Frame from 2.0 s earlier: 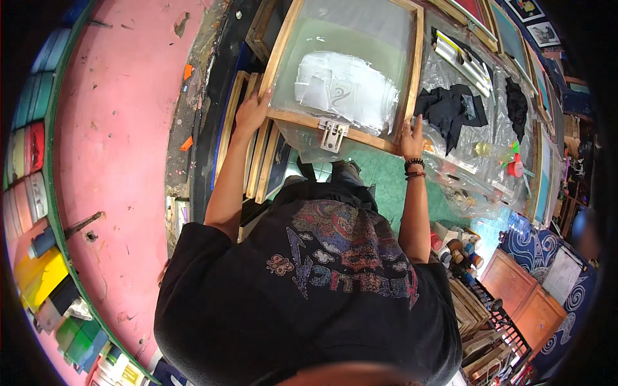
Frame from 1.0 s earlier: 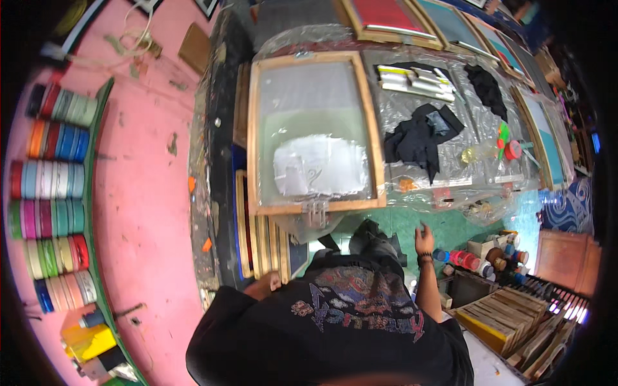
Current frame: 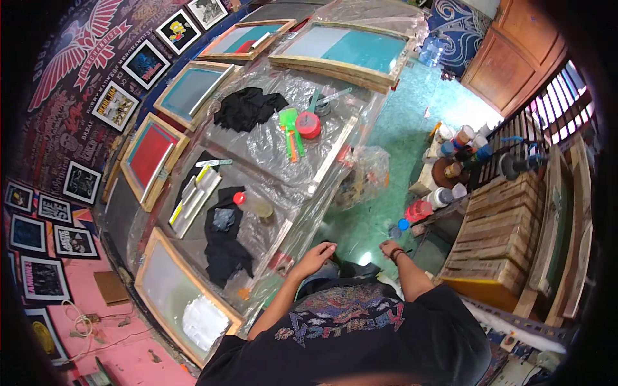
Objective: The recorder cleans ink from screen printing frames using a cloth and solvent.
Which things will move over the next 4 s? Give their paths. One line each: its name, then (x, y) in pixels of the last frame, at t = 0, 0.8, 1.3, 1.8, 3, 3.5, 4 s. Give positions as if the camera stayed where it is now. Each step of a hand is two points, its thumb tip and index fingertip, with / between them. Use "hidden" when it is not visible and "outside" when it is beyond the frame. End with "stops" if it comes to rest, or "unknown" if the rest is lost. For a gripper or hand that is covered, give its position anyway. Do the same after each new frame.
stack of teal screen frames: (346, 50) (346, 50) (351, 48) (344, 66) (377, 55) (371, 47) (319, 64)
left hand: (334, 248)/(336, 249) (385, 98)/(391, 100) (361, 77)/(349, 92) (349, 75)/(340, 86) (358, 59)/(350, 72) (329, 60)/(328, 66) (259, 110)/(261, 112)
right hand: (379, 245)/(380, 245) (441, 75)/(439, 75) (380, 27)/(381, 32) (372, 31)/(370, 41) (397, 25)/(395, 36) (400, 8)/(395, 21) (373, 14)/(368, 30)

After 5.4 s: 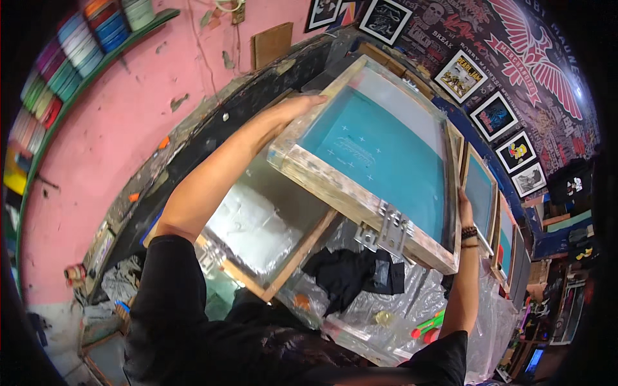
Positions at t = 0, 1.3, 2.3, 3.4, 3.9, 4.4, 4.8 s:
stack of teal screen frames: (379, 154) (359, 99) (352, 105) (353, 97) (353, 95) (354, 86) (356, 90)
left hand: (327, 98)/(333, 114) (325, 59)/(327, 69) (305, 60)/(310, 76) (337, 124)/(340, 131) (338, 117)/(341, 123) (339, 106)/(341, 113) (334, 113)/(337, 117)
right hand: (460, 186)/(444, 187) (420, 112)/(410, 116) (407, 117)/(400, 119) (408, 116)/(402, 119) (408, 112)/(398, 116) (412, 118)/(411, 124) (417, 156)/(417, 153)

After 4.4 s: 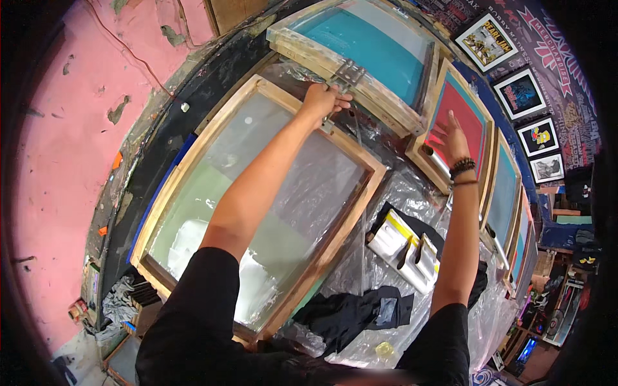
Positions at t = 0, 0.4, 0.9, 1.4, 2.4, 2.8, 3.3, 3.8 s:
stack of teal screen frames: (362, 50) (364, 55) (344, 50) (336, 53) (350, 49) (337, 48) stops
left hand: (338, 83)/(341, 94) (331, 92)/(337, 98) (323, 77)/(328, 81) (318, 75)/(324, 81) (322, 89)/(329, 95) (238, 148)/(248, 145) (113, 257)/(116, 248) (141, 240)/(142, 230)
right hand: (451, 110)/(445, 112) (459, 186)/(456, 172) (432, 239)/(428, 222) (392, 268)/(389, 250) (391, 286)/(388, 270) (334, 300)/(334, 283) (325, 328)/(323, 313) (287, 325)/(299, 314)

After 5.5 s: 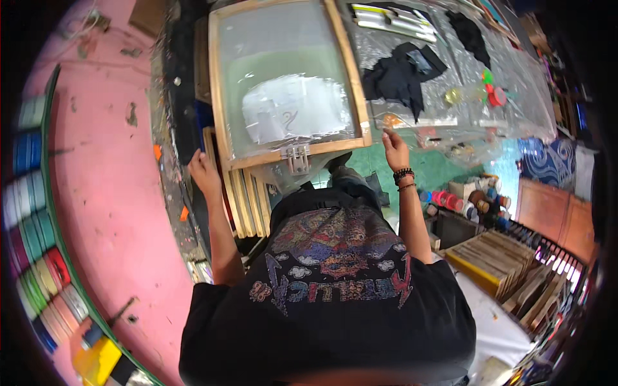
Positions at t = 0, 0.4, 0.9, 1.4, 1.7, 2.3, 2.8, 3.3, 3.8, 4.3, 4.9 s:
small grey ink-stained rag: (419, 61) (419, 61) (419, 61) (419, 64) (433, 52) (425, 57) (377, 64) (348, 66) (384, 85) (442, 98) (439, 83)
left hand: (205, 153)/(201, 148) (223, 142)/(217, 133) (276, 122)/(270, 113) (321, 114)/(318, 104) (350, 95)/(348, 86) (386, 101)/(386, 95) (303, 134)/(300, 127) (222, 159)/(217, 154) (219, 143)/(213, 135) (338, 88)/(336, 79) (400, 89)/(396, 81)
right hand: (386, 134)/(387, 128) (411, 114)/(408, 112) (424, 69)/(427, 71) (419, 70)/(424, 75) (437, 56)/(429, 54) (428, 61)/(422, 51) (386, 68)/(372, 55) (358, 65)/(358, 61) (394, 86)/(392, 77) (447, 99)/(446, 93) (444, 83)/(443, 78)

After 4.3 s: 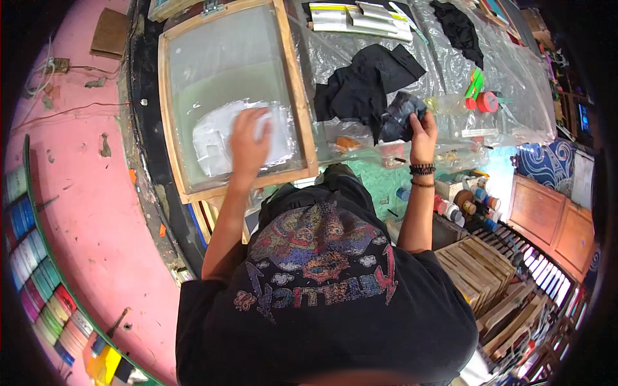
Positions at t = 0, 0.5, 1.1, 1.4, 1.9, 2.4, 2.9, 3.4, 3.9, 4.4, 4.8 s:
small grey ink-stained rag: (403, 116) (404, 92) (389, 64) stops
black cloth: (341, 96) (329, 99) (319, 54) (324, 59) stops
clear solvent bottle with red cap: (449, 104) (449, 104) (449, 104) (444, 107) (396, 88) (253, 158) (241, 149) (270, 151) (295, 152) (250, 133) (268, 157)
left hand: (268, 123)/(266, 112) (358, 100)/(353, 91) (337, 58)/(322, 45) (325, 79)/(313, 67) (172, 195)/(165, 191) (195, 220)/(191, 216) (238, 235)/(240, 234) (230, 233)/(233, 231) (227, 228)/(230, 227) (227, 233)/(231, 232) (228, 231)/(232, 231)
right hand: (411, 115)/(410, 107) (411, 92)/(412, 84) (407, 121)/(413, 115) (430, 110)/(457, 108) (391, 105)/(397, 85) (273, 166)/(274, 143) (259, 156)/(258, 134) (287, 160)/(293, 135) (310, 162)/(316, 138) (270, 147)/(269, 120) (280, 172)/(280, 143)

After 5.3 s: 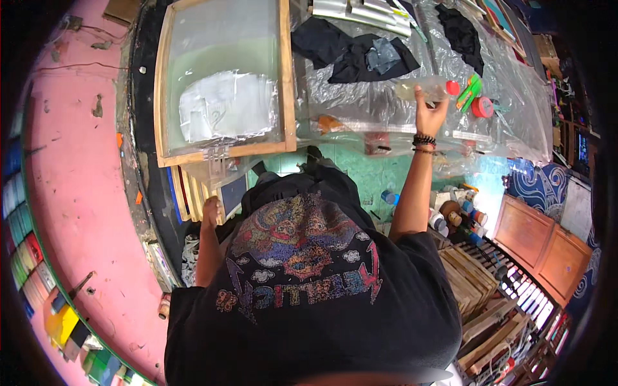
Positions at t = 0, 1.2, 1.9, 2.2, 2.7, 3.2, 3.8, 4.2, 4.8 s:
small grey ink-stained rag: (383, 55) (384, 55) (271, 53) (240, 111) (246, 105) (257, 70) (263, 123) (276, 67) (272, 87)
left hand: (215, 198)/(217, 200) (224, 219)/(226, 218) (153, 146)/(155, 146) (158, 139)/(164, 141) (160, 139)/(167, 139) stops
right hand: (415, 88)/(430, 84) (393, 56)/(400, 56) (279, 41)/(282, 41) (255, 112)/(258, 102) (248, 116)/(249, 104) (265, 78)/(259, 72) (271, 131)/(269, 122) (280, 76)/(280, 72) (278, 85)/(282, 83)

